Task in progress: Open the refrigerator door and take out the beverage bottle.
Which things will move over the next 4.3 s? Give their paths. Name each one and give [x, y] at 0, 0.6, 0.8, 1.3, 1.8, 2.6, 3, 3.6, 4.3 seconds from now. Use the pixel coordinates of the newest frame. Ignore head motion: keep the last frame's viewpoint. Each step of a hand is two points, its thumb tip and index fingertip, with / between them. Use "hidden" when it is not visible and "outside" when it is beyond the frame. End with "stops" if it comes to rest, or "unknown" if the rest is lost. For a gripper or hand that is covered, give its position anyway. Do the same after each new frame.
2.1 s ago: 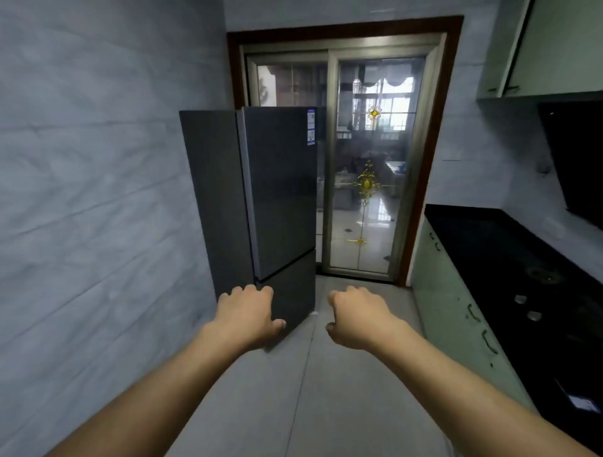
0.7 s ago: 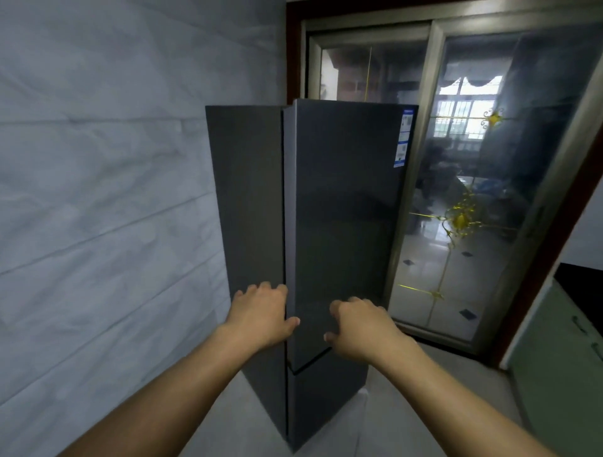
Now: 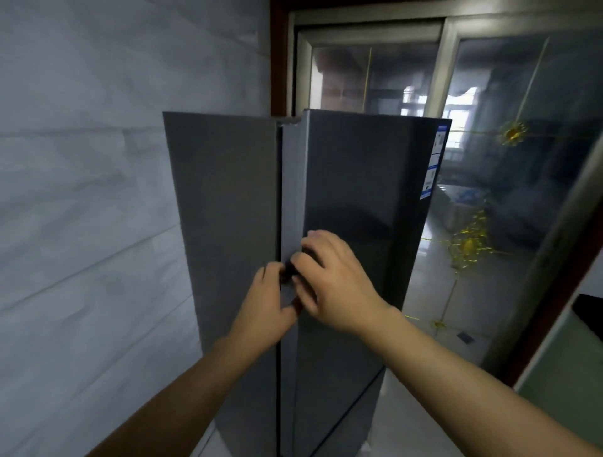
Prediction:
dark gray upper refrigerator door: [356, 259] [359, 250] [360, 251] [459, 302] [510, 308] [511, 262] [510, 251] [516, 269] [529, 289]
plastic beverage bottle with blue label: hidden hidden hidden [338, 217] [338, 217] [331, 205] [327, 209] [355, 221] [433, 272]
light blue bottle cap: hidden hidden hidden [340, 185] [340, 185] [333, 181] [328, 183] [361, 189] [451, 208]
left hand: [303, 298]/[292, 275] [311, 296]/[289, 275] [316, 303]/[297, 278] [439, 264]/[420, 243] [526, 292]/[517, 253] [344, 212]/[322, 209] [335, 219]/[318, 209] [364, 230]/[344, 219] [444, 284]/[415, 257]
right hand: [301, 280]/[300, 264] [282, 250]/[285, 238] [293, 258]/[294, 244] [479, 331]/[487, 300] [556, 254]/[568, 230] [442, 211]/[455, 213] [449, 212]/[464, 213] [480, 217]/[491, 217] [602, 257]/outside

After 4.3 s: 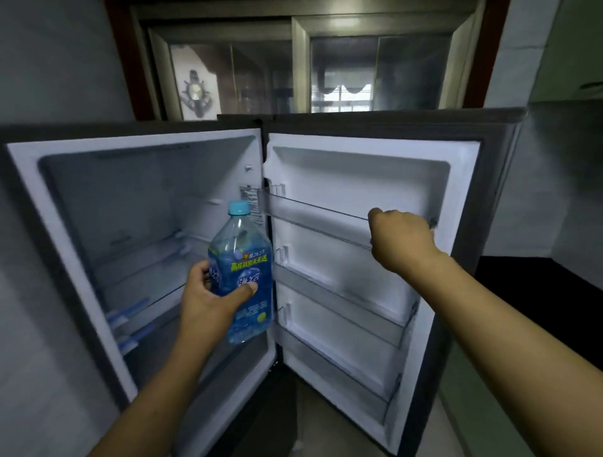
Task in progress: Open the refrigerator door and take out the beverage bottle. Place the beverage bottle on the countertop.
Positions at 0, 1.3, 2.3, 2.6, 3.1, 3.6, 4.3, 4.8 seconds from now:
dark gray upper refrigerator door: [363, 269] [139, 301] [148, 285] [148, 285] [148, 285] hidden hidden hidden
plastic beverage bottle with blue label: [242, 275] outside [9, 381] outside hidden hidden hidden hidden
light blue bottle cap: [239, 207] outside outside [161, 376] hidden hidden hidden hidden
left hand: [252, 286]/[224, 262] outside outside outside/[176, 426] unknown
right hand: [387, 233]/[384, 229] [64, 281]/[32, 232] [111, 398]/[126, 378] outside unknown

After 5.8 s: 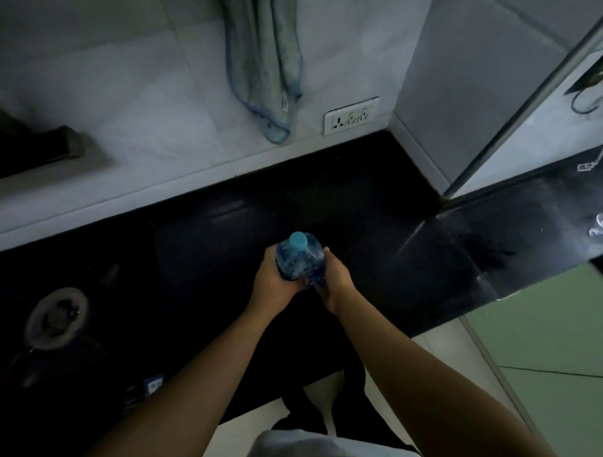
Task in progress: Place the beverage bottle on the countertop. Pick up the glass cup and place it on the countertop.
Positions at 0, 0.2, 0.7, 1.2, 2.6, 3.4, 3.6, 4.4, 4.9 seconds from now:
small clear glass cup with handle: outside outside outside outside outside outside outside outside [467, 272]
left hand: [313, 281]/[289, 247] [310, 283]/[294, 257] [333, 323]/[320, 304] [460, 322]/[445, 297] outside outside outside outside [492, 291]/[474, 265]
right hand: [321, 252]/[306, 259] [321, 252]/[309, 262] [355, 308]/[366, 293] [505, 337]/[510, 326] outside outside outside outside [490, 243]/[469, 274]

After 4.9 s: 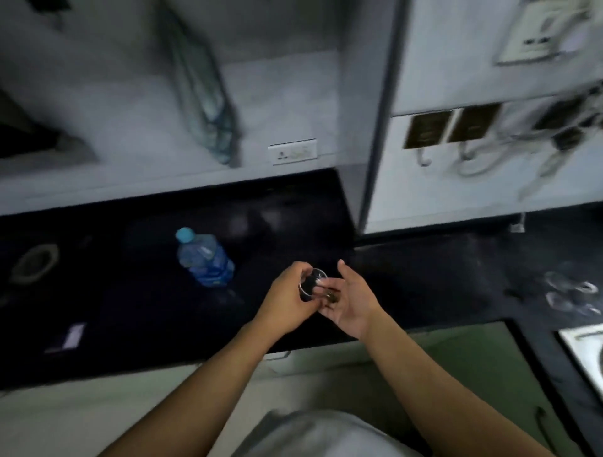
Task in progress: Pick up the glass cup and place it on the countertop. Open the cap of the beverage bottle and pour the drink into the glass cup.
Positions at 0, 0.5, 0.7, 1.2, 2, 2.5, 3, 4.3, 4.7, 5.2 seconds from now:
plastic beverage bottle with blue label: [206, 259] [206, 259] [206, 259] [206, 259] [206, 259] [208, 259] [164, 236] [195, 259] [193, 268] [185, 288]
light blue bottle cap: [185, 235] [185, 235] [185, 235] [185, 235] [185, 235] hidden hidden hidden [191, 210] [195, 231]
small clear glass cup with handle: [314, 284] [216, 304] [216, 308] [223, 306] stops
left hand: [324, 302]/[315, 277] [226, 315]/[214, 296] [226, 317]/[214, 299] [229, 316]/[220, 298] [197, 273]/[194, 234] [200, 269]/[197, 238] [150, 259]/[137, 227] [185, 288]/[174, 251] [183, 294]/[168, 258] [176, 316]/[160, 282]
right hand: [335, 262]/[314, 286] [227, 273]/[220, 302] [222, 278]/[220, 307] [218, 282]/[218, 298] [180, 242]/[187, 223] [178, 228]/[190, 220] [134, 167]/[148, 181] [184, 194]/[214, 213] [171, 207]/[203, 216] [192, 226]/[200, 229]

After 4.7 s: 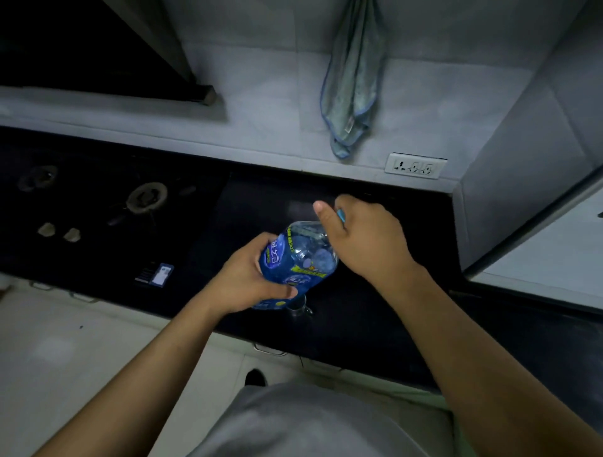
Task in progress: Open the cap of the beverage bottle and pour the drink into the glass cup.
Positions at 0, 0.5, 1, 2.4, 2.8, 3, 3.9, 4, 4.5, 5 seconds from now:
plastic beverage bottle with blue label: [296, 262] [276, 275] [254, 297] [250, 318] [251, 317] [251, 318] [252, 318] [252, 318] [255, 313] [287, 287]
light blue bottle cap: [339, 217] [326, 235] hidden [396, 322] [396, 322] [396, 322] [396, 322] [396, 322] [389, 321] [325, 255]
left hand: [293, 293]/[287, 250] [272, 306]/[266, 267] [251, 325]/[242, 291] [250, 342]/[237, 309] [250, 340]/[237, 308] [249, 341]/[236, 310] [249, 341]/[235, 311] [249, 341]/[235, 311] [252, 339]/[239, 311] [283, 316]/[276, 281]
right hand: [319, 207]/[343, 224] [323, 227]/[326, 232] [379, 327]/[392, 319] [366, 327]/[385, 306] [368, 327]/[385, 306] [368, 328]/[385, 306] [368, 327]/[385, 306] [368, 328]/[386, 306] [386, 326]/[390, 316] [327, 263]/[317, 248]

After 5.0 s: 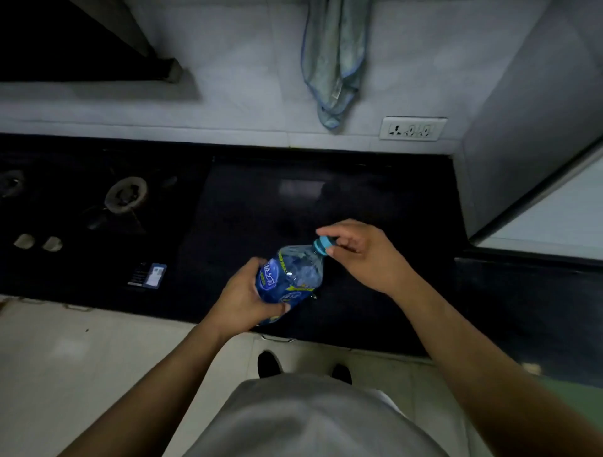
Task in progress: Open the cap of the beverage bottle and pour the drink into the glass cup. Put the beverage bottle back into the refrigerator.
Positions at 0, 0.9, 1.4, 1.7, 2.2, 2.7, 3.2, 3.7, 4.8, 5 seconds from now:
plastic beverage bottle with blue label: [287, 276] [323, 247] [347, 230] [357, 234] [358, 238] [347, 235] [206, 248] outside hidden hidden
light blue bottle cap: [325, 243] [378, 219] [407, 217] [415, 224] [408, 207] [401, 190] [176, 172] outside hidden hidden
left hand: [287, 311]/[275, 274] [314, 284]/[308, 237] [330, 262]/[326, 215] [336, 268]/[336, 225] [341, 273]/[344, 228] [344, 272]/[337, 227] [227, 280]/[196, 239] outside unknown
right hand: [327, 251]/[315, 236] [359, 222]/[356, 218] [409, 192]/[422, 227] [415, 191]/[419, 225] [415, 196]/[430, 227] [423, 199]/[382, 228] [250, 234]/[234, 252] outside unknown

